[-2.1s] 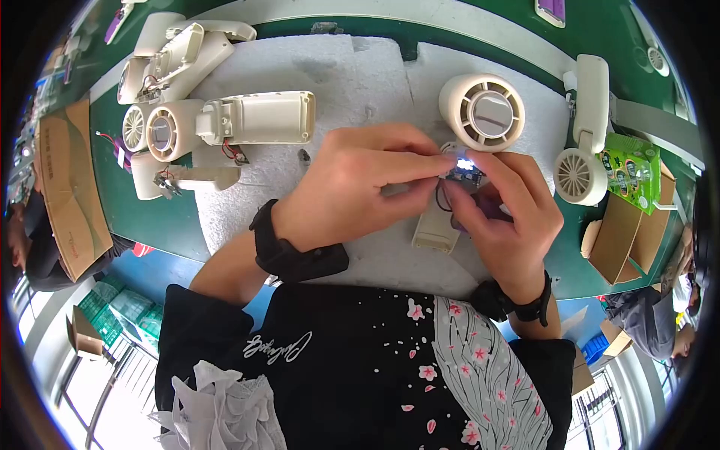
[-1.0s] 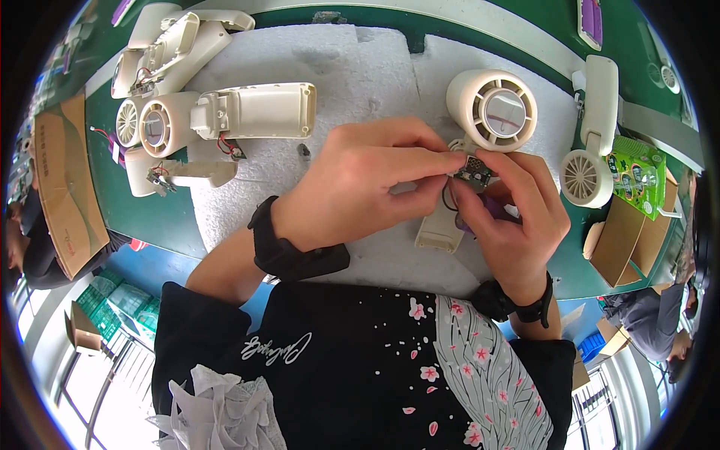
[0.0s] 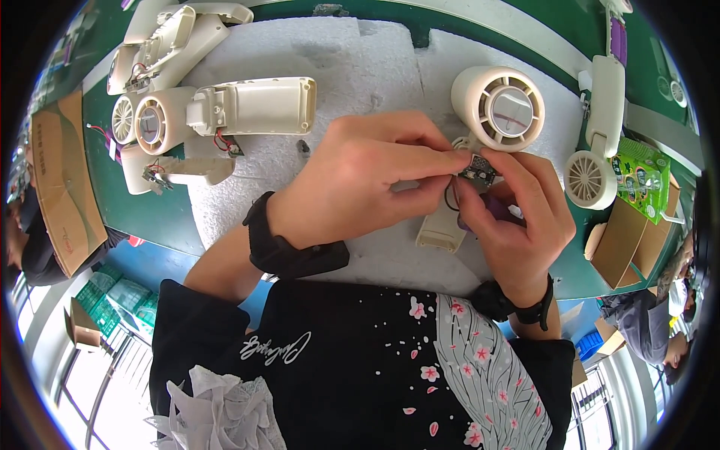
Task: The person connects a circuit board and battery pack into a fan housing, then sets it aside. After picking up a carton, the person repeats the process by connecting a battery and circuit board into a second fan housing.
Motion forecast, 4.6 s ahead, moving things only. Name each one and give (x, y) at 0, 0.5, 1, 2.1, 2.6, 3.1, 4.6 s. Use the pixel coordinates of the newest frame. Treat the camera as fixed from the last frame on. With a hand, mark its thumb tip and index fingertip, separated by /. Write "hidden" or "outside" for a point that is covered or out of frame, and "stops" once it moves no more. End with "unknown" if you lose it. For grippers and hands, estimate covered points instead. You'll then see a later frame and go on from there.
cream handheld fan housing: (470, 153) (470, 153) (470, 153) (479, 151) (478, 151) (472, 154) (451, 129)
small green circuit board: (479, 170) (480, 171) (483, 171) (470, 179) (472, 178) hidden (439, 150)
purple battery pack: (497, 210) (500, 212) (499, 214) (504, 216) (506, 216) (513, 211) (487, 173)
left hand: (431, 176)/(465, 160) (437, 182)/(463, 164) (432, 177)/(468, 159) (440, 195)/(484, 157) (441, 196)/(486, 158) (441, 180)/(481, 172) (416, 158)/(460, 146)
right hand: (469, 182)/(487, 150) (470, 185)/(488, 150) (467, 186)/(489, 152) (485, 195)/(492, 172) (482, 194)/(493, 171) (484, 186)/(505, 172) (501, 200)/(505, 179)

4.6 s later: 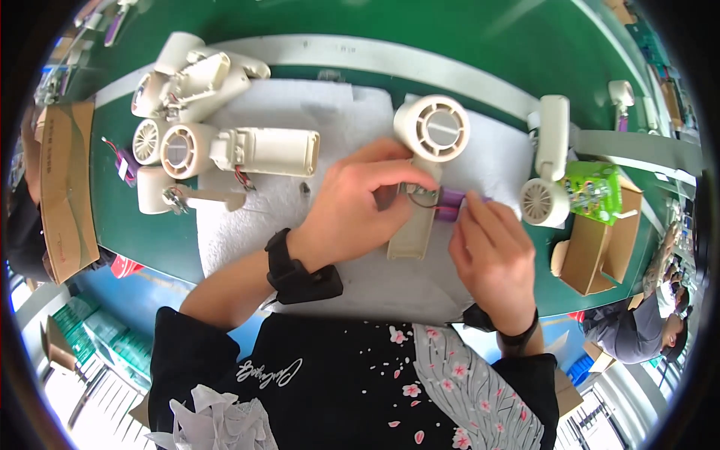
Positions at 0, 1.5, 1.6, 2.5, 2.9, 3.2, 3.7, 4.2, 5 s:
small green circuit board: (414, 188) (421, 172) (422, 174) (422, 178) (424, 180) (422, 184) hidden hidden (424, 192)
purple battery pack: (453, 205) (456, 216) (458, 219) (460, 235) (432, 283) (423, 300) (423, 273) (411, 255) (406, 247)
left hand: (396, 195)/(430, 183) (402, 183)/(432, 167) (403, 184)/(434, 168) (408, 190)/(435, 174) (415, 197)/(439, 176) (422, 197)/(442, 175) (424, 197)/(442, 184) (425, 199)/(441, 185) (422, 213)/(442, 185)
right hand: (467, 225)/(468, 207) (478, 209)/(482, 201) (482, 211)/(487, 203) (459, 225)/(463, 190) (453, 270)/(444, 204) (448, 306)/(439, 213) (445, 276)/(445, 208) (435, 259)/(436, 207) (440, 253)/(438, 225)

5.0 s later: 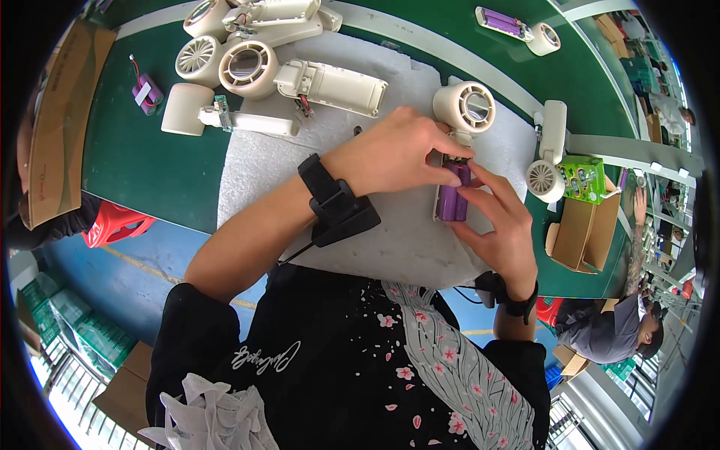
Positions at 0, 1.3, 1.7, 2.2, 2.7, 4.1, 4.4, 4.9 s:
cream handheld fan housing: (459, 144) (457, 145) (582, 62) stops
purple battery pack: (453, 192) (449, 192) (606, 112) stops
cream handheld fan housing: hidden hidden outside outside outside (461, 153) stops
green drink carton: (583, 179) (583, 179) (583, 179) hidden hidden (582, 178) (606, 226) (537, 357)
left hand: (451, 178)/(470, 155) (444, 188)/(471, 154) (446, 155)/(468, 116) (454, 179)/(459, 177) (478, 182)/(450, 183) (137, 66)/(145, 66) (127, 74)/(135, 71) (119, 76)/(125, 71)
right hand: (457, 223)/(462, 192) (447, 227)/(457, 170) (487, 95)/(500, 57) outside outside (578, 184)/(598, 170) (589, 230)/(617, 211) (533, 385)/(546, 400)

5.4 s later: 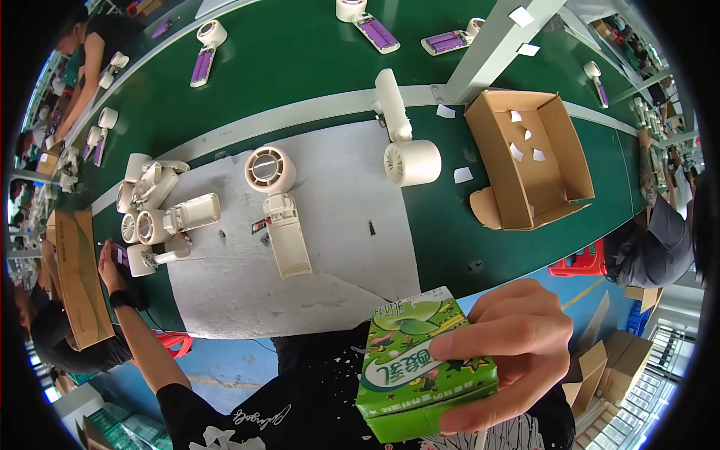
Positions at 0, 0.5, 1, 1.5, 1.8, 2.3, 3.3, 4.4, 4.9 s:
small green circuit board: (259, 226) (259, 226) (259, 226) (259, 226) (259, 226) (266, 222) (281, 215) (279, 215) (274, 213)
purple battery pack: (120, 255) (120, 255) (120, 255) (111, 254) (86, 287) (273, 252) (355, 211) (370, 214) (380, 205)
green drink carton: (422, 366) (399, 367) (343, 385) (456, 131) (469, 106) (460, 114) stops
white adhesive backing paper: (119, 255) (119, 255) (119, 255) (112, 253) (149, 254) (284, 250) hidden hidden hidden
left hand: (105, 244)/(108, 237) (104, 245)/(107, 238) (107, 243)/(109, 238) (102, 249)/(105, 244) (86, 272)/(87, 264) (185, 251)/(195, 242) (294, 228)/(290, 204) (284, 222)/(291, 212) (289, 228)/(289, 213)
right hand: (433, 402)/(440, 434) (414, 421)/(411, 431) (354, 438)/(336, 442) (477, 150)/(515, 87) (479, 104)/(496, 84) (465, 135)/(489, 91) (306, 213)/(304, 205) (311, 218)/(303, 213) (303, 218)/(302, 197)

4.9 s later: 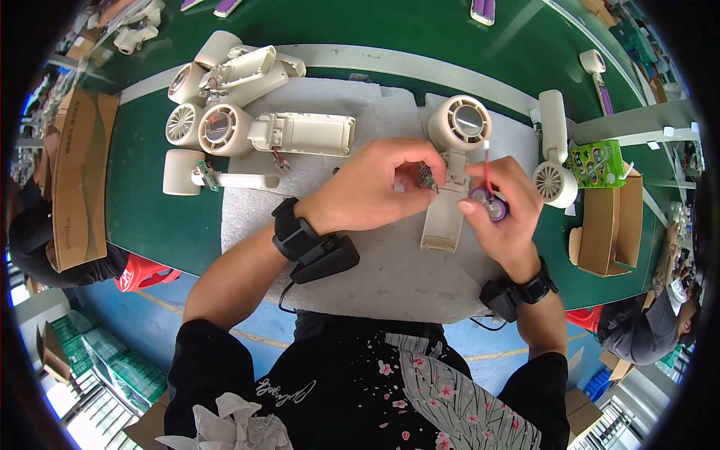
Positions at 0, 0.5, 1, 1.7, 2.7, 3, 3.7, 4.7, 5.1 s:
small green circuit board: (425, 177) (434, 173) (425, 163) (433, 161) (450, 173) (450, 169) (456, 172) (455, 173) (453, 178)
purple battery pack: (489, 205) (485, 202) (482, 201) (478, 208) (475, 208) (478, 201) (479, 195) (493, 194) (493, 201)
left hand: (429, 199)/(437, 183) (440, 177)/(440, 179) (433, 185)/(445, 165) (428, 187)/(440, 154) (426, 185)/(460, 156) (425, 184)/(450, 154) (425, 182)/(447, 163) (442, 196)/(446, 164) (437, 199)/(446, 166)
right hand: (458, 196)/(466, 174) (453, 188)/(455, 174) (450, 186)/(449, 176) (450, 190)/(449, 181) (449, 187)/(461, 167) (450, 183)/(462, 157) (450, 183)/(455, 154) (460, 184)/(464, 160) (462, 189)/(467, 169)

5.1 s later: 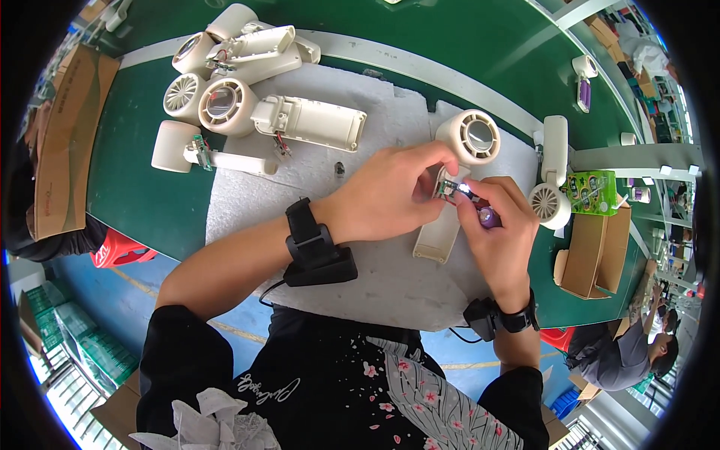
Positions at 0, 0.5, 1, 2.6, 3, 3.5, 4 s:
cream handheld fan housing: (452, 181) (453, 183) (453, 181) (453, 164) (449, 162) stops
small green circuit board: (454, 188) (454, 189) (449, 195) (446, 172) stops
purple battery pack: (487, 215) (486, 216) (488, 213) (477, 207) (475, 205) (480, 204) (483, 202)
white adhesive backing paper: hidden hidden hidden (492, 210) (487, 207) (494, 203) (538, 91)
left hand: (436, 207)/(449, 175) (432, 205)/(449, 174) (445, 193)/(462, 188) (430, 181)/(456, 170) stops
right hand: (461, 200)/(470, 181) (460, 199)/(467, 181) (457, 204)/(472, 191) (490, 221)/(493, 215) (490, 220)/(494, 212) (510, 205)/(512, 196) (477, 210)/(480, 166)

